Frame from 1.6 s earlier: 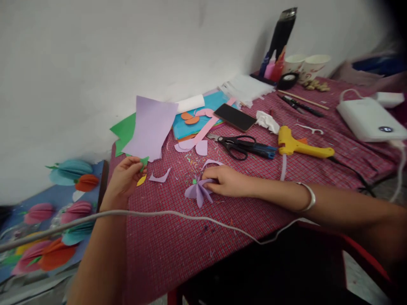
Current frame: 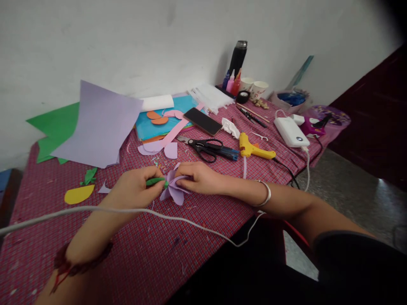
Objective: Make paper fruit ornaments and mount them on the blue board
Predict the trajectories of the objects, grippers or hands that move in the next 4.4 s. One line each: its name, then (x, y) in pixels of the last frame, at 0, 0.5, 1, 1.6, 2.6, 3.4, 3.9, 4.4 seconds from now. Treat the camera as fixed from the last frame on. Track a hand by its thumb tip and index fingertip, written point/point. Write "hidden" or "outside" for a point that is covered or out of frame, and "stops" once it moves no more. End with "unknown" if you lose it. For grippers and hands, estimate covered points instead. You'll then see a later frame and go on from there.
purple paper fruit ornament: (174, 186) (177, 190) (172, 186) (171, 185) (172, 186) (173, 187) (171, 171) (173, 169)
green paper leaf: (154, 180) (156, 179) (153, 175) (150, 173) (155, 174) (158, 180) (155, 166) (165, 164)
small green paper stem: (166, 184) hidden hidden hidden hidden (167, 186) (163, 171) (167, 170)
left hand: (164, 183)/(160, 189) (166, 180)/(163, 184) (164, 177)/(161, 180) (162, 175)/(158, 179) (163, 176)/(162, 180) (167, 185)/(164, 190) (164, 171)/(161, 174) (167, 170)/(163, 172)
right hand: (178, 183)/(178, 185) (178, 188)/(173, 181) (177, 192)/(183, 189) (179, 188)/(182, 191) (183, 189)/(187, 194) (181, 187)/(185, 190) (180, 176)/(181, 179) (182, 176)/(183, 179)

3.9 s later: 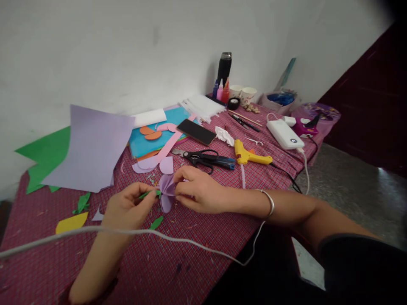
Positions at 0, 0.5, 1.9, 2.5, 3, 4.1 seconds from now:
purple paper fruit ornament: (167, 191) (169, 188) (170, 190) (171, 187) (171, 190) (174, 186)
left hand: (159, 192)/(157, 195) (163, 191)/(159, 192) (160, 195)/(161, 195) (163, 194)/(167, 195) (161, 195)/(162, 198) (168, 195)/(170, 195)

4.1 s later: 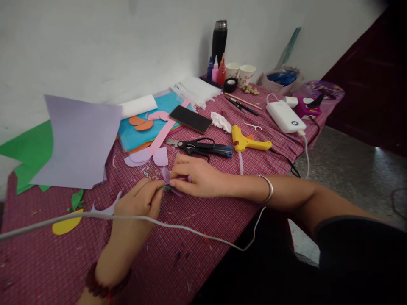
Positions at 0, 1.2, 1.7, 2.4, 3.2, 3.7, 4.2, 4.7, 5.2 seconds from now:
green paper leaf: hidden (163, 191) (159, 189) (157, 181) (152, 189) (149, 188) (146, 187) (151, 189) (150, 190)
left hand: (162, 189)/(165, 188) (166, 189)/(169, 188) (169, 186)/(166, 187) (161, 186)/(155, 181) (164, 185)/(159, 189) (162, 187)/(160, 187) (161, 184)/(152, 190) (163, 185)/(157, 194) (162, 186)/(157, 195)

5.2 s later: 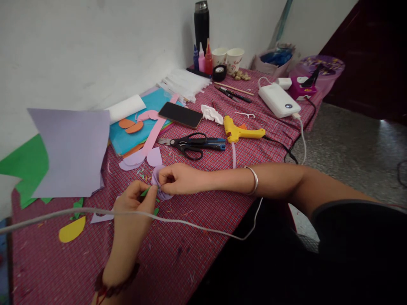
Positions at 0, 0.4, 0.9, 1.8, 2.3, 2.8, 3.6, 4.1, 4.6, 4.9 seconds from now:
purple paper fruit ornament: (160, 184) (160, 183) (167, 180) (162, 183) (161, 186) (154, 174) (159, 185) (158, 186) (161, 180) (162, 182)
green paper leaf: (145, 192) (143, 191) (155, 183) (168, 169) (169, 172) (156, 185) (165, 186) (170, 187) (148, 178) (143, 187)
small green paper stem: hidden hidden hidden hidden hidden (148, 179) (159, 179) (165, 179) (155, 177) (148, 175)
left hand: (157, 187)/(152, 197) (155, 184)/(152, 193) (162, 185)/(154, 183) (160, 187)/(164, 186) (159, 187)/(161, 190) (155, 188)/(149, 191) (155, 192)/(158, 192) (155, 188)/(159, 185) (158, 187)/(157, 187) (159, 187)/(155, 185)
right hand: (163, 189)/(167, 189) (162, 186)/(163, 190) (167, 174)/(157, 167) (162, 176)/(166, 177) (165, 179)/(166, 180) (163, 164)/(165, 165) (162, 183)/(163, 181) (160, 176)/(165, 179) (161, 166)/(158, 165) (160, 165)/(162, 170)

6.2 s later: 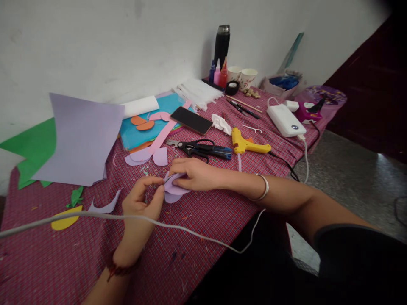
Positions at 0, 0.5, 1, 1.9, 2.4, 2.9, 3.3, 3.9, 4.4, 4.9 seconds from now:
purple paper fruit ornament: (174, 188) (178, 190) (182, 186) (178, 182) (178, 190) (177, 189) (178, 175) (167, 180) (155, 179) (157, 177)
green paper leaf: (164, 205) (168, 206) (175, 202) (174, 193) (164, 197) (162, 197) (164, 179) (172, 192) (164, 186) (157, 184)
small green paper stem: hidden hidden (170, 189) (165, 192) (161, 186) hidden hidden hidden hidden hidden
left hand: (162, 186)/(161, 182) (165, 186)/(164, 183) (168, 190)/(173, 186) (168, 196)/(164, 196) (165, 187)/(164, 187) (164, 184)/(163, 185) (164, 184)/(161, 184) (163, 190)/(164, 192) (157, 187)/(156, 191) (154, 187)/(153, 190)
right hand: (175, 182)/(174, 184) (175, 181)/(171, 180) (174, 174)/(174, 178) (174, 179)/(170, 184) (175, 184)/(166, 185) (176, 182)/(170, 184) (175, 168)/(171, 170) (180, 169)/(169, 169) (193, 170)/(191, 175) (196, 181)/(198, 184)

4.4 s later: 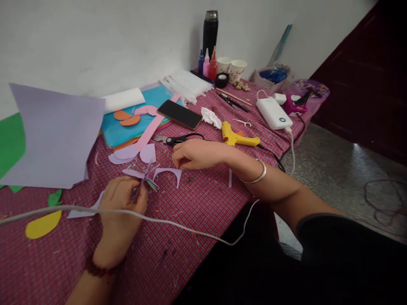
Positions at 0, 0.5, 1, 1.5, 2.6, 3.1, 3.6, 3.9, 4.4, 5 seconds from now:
purple paper fruit ornament: (141, 178) (144, 175) (152, 184) (155, 189) (141, 190) (144, 189) (146, 188) (148, 187) (146, 185) (148, 190)
green paper leaf: (151, 184) (143, 183) hidden hidden hidden hidden hidden (159, 199) (158, 195) hidden
yellow hot glue gun: (237, 138) (237, 138) (237, 138) (237, 138) (237, 138) (233, 137) (237, 134) (228, 140) (192, 172) (189, 174)
left hand: (144, 186)/(143, 189) (140, 186)/(139, 189) (140, 196)/(139, 195) (151, 203)/(151, 202) (137, 204)/(139, 206) unknown
right hand: (182, 166)/(180, 171) (186, 177)/(188, 180) (173, 175)/(174, 178) (169, 176)/(167, 179) (203, 141)/(198, 136) (239, 131)/(234, 131) (236, 141)/(236, 133) (226, 154)/(217, 158) (193, 190)/(194, 194) (188, 192)/(190, 193)

